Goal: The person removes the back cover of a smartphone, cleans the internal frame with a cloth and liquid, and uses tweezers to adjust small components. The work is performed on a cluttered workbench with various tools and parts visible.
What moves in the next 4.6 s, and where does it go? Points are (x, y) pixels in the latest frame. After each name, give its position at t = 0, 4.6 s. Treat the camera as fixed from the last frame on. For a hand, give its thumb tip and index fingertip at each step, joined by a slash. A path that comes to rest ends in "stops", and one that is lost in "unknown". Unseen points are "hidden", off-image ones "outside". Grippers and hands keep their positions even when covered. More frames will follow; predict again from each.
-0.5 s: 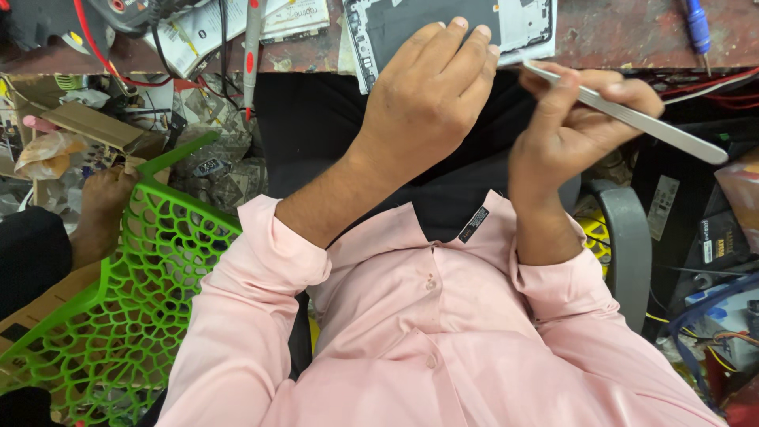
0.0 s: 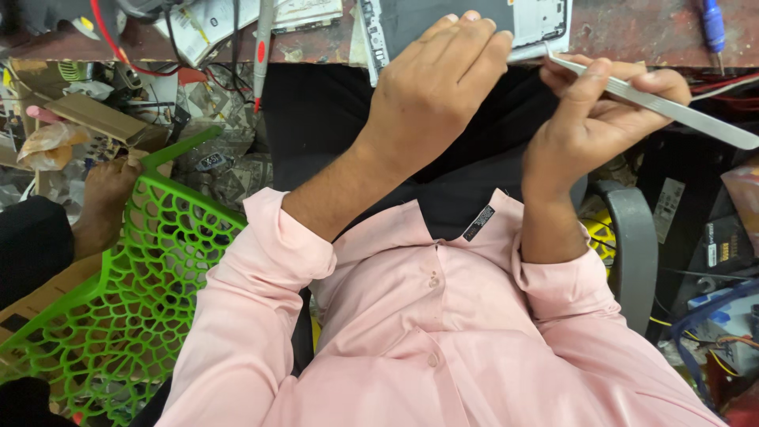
metal tweezers: (652, 102) (529, 55)
opened smartphone: (465, 18) (482, 22)
right hand: (589, 66)/(633, 73) (456, 60)/(480, 44)

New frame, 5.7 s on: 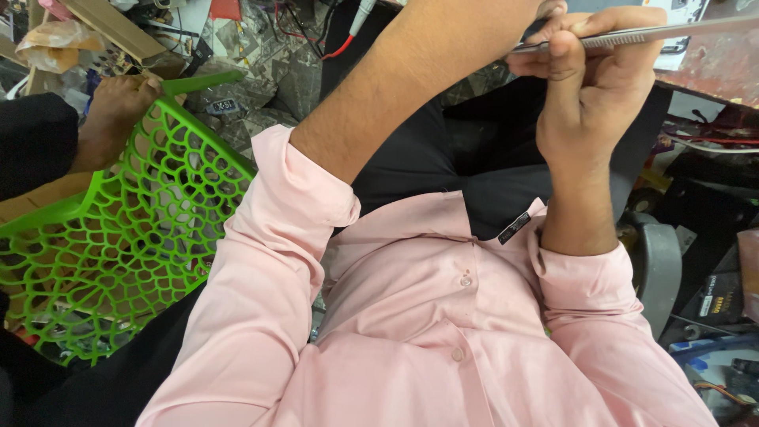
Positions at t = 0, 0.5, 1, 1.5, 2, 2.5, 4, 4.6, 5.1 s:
metal tweezers: (643, 36) (643, 42) (635, 47) (634, 51) (654, 52) (639, 69) (634, 55) stops
opened smartphone: (605, 4) (594, 13) (588, 13) (592, 11) stops
right hand: (564, 32)/(584, 34) (574, 35)/(592, 31) (570, 40)/(591, 37) (581, 42)/(601, 42) (630, 43)/(648, 36) (575, 67)/(606, 55) (575, 41)/(605, 44) (569, 39)/(598, 47) (571, 37)/(598, 46)

